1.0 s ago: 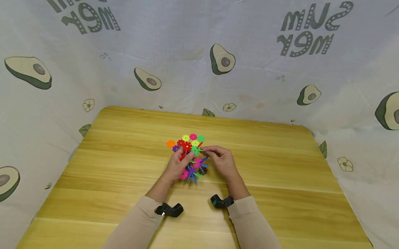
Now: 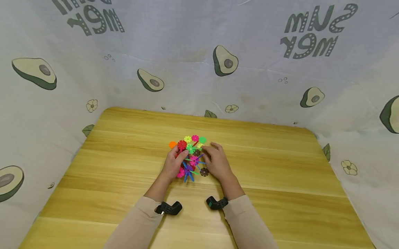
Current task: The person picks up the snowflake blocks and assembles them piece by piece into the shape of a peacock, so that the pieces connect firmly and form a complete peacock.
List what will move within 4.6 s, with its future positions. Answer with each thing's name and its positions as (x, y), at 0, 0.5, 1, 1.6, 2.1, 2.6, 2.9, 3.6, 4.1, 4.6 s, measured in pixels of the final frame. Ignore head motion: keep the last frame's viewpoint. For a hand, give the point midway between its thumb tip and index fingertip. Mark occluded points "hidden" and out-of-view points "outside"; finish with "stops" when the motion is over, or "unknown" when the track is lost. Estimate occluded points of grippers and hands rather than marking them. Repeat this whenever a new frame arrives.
multicolored snowflake block assembly: (190, 160) (194, 161) (197, 167) (197, 168) (195, 168) (197, 160) (188, 152) (179, 146) (183, 151) (201, 174)
light green snowflake block: (206, 154) (208, 158) (211, 163) (209, 164) (207, 166) (205, 152) hidden hidden hidden hidden
yellow snowflake block: (200, 145) (210, 151) (209, 149) (207, 153) (205, 154) (199, 144) (187, 133) (176, 129) (185, 136) (215, 161)
red snowflake block: hidden hidden hidden hidden hidden hidden (191, 168) (191, 167) (200, 162) (212, 147)
left hand: (196, 150) (198, 151) (204, 157) (204, 157) (204, 157) (201, 152) (191, 144) (179, 138) (185, 142) (208, 161)
right hand: (209, 152) (218, 151) (219, 147) (217, 151) (213, 154) (222, 145) (218, 147) (199, 167) (205, 163) (221, 145)

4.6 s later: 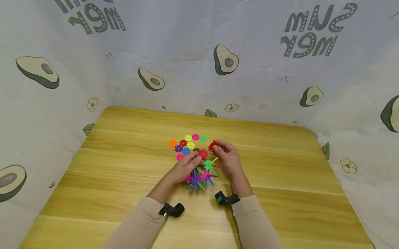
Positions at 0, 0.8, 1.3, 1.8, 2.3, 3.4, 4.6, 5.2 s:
multicolored snowflake block assembly: (201, 172) (195, 164) (194, 166) (176, 149) (191, 166) (193, 170) (181, 157) (189, 167)
yellow snowflake block: (215, 160) (209, 154) (207, 154) (180, 133) (204, 156) (207, 160) hidden (202, 157)
red snowflake block: (213, 146) (202, 141) (209, 145) hidden hidden hidden hidden hidden
orange snowflake block: hidden hidden hidden (182, 161) (201, 144) (205, 145) (189, 171) (189, 171)
pink snowflake block: (180, 157) (180, 157) hidden hidden hidden hidden hidden (199, 145)
left hand: (208, 160) (204, 154) (201, 153) (177, 138) (198, 155) (201, 159) (187, 146) (196, 157)
right hand: (221, 144) (212, 141) (215, 144) (193, 159) (210, 145) (215, 144) (194, 153) (208, 143)

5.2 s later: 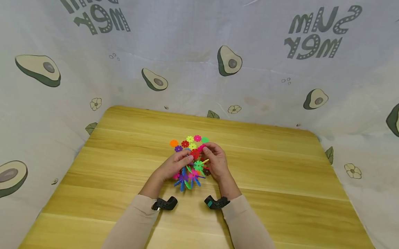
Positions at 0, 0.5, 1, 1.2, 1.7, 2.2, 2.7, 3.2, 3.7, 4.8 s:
multicolored snowflake block assembly: (192, 171) (191, 172) (191, 172) (190, 171) (181, 152) (189, 158) (190, 161) (192, 166) (192, 167) hidden
yellow snowflake block: (205, 161) (205, 162) (204, 163) (204, 161) hidden hidden hidden (203, 153) (204, 155) hidden
pink snowflake block: (203, 148) (203, 149) (200, 150) (199, 150) (177, 129) (187, 134) (190, 138) (195, 143) (196, 145) hidden
blue snowflake block: (187, 150) (187, 150) (187, 150) (187, 150) (193, 150) (198, 149) (203, 149) (200, 147) stops
left hand: (199, 161) (199, 161) (200, 161) (198, 158) (183, 142) (192, 148) (195, 150) (198, 155) (199, 154) unknown
right hand: (211, 146) (211, 147) (209, 148) (209, 144) (195, 158) (204, 157) (209, 150) stops

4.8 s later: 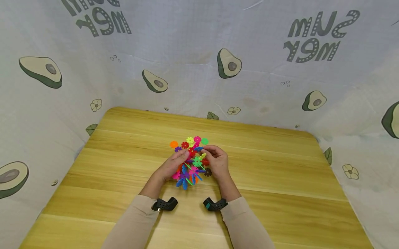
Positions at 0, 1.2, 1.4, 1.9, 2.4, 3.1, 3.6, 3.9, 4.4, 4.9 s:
multicolored snowflake block assembly: hidden (188, 162) (182, 149) (179, 139) (178, 138) (177, 140) (176, 139) (167, 137) (171, 138) (174, 139)
yellow snowflake block: hidden hidden (182, 132) (168, 127) (163, 130) (160, 134) (160, 134) (150, 134) (155, 134) (158, 134)
pink snowflake block: hidden (190, 139) (171, 130) (157, 136) (155, 141) (155, 147) (154, 147) (147, 147) (150, 147) (152, 147)
blue snowflake block: (198, 149) (192, 143) (176, 132) (162, 133) (157, 137) (158, 141) (156, 141) (148, 142) (151, 142) (154, 141)
red snowflake block: (185, 145) (185, 145) (185, 145) (185, 145) (185, 145) (185, 145) (185, 145) (185, 145) (194, 153) (201, 145)
right hand: (210, 150) (207, 149) (200, 155) (202, 155) (203, 154) (206, 151) (203, 150) (194, 155) (200, 153) (207, 146)

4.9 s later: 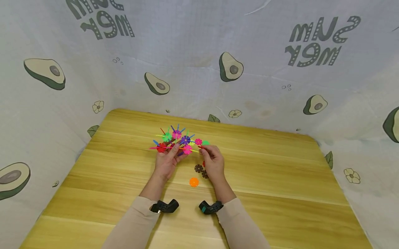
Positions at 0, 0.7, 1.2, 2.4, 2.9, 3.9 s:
multicolored snowflake block assembly: (175, 141) (178, 143) (179, 144) (216, 152) (247, 159) (250, 163)
pink snowflake block: (153, 149) (156, 146) (157, 144) (197, 150) (229, 153) (231, 156)
yellow snowflake block: (195, 151) (196, 157) (196, 159) (232, 168) (243, 171) (267, 177)
red snowflake block: (202, 147) (196, 151) (195, 152) hidden hidden hidden
left hand: (184, 141) (188, 144) (189, 145) (211, 164) (202, 162) (202, 179)
right hand: (208, 148) (205, 151) (204, 152) (241, 149) (270, 157) (215, 167)

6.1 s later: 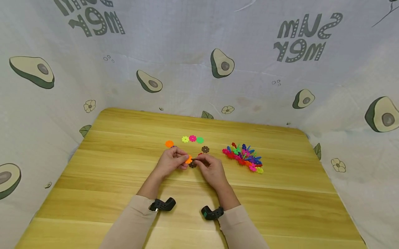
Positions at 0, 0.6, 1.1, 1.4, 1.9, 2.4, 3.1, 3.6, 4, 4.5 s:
brown snowflake block: (195, 159) (196, 159) (195, 159) (193, 152) (188, 147) (189, 148) (191, 149) stops

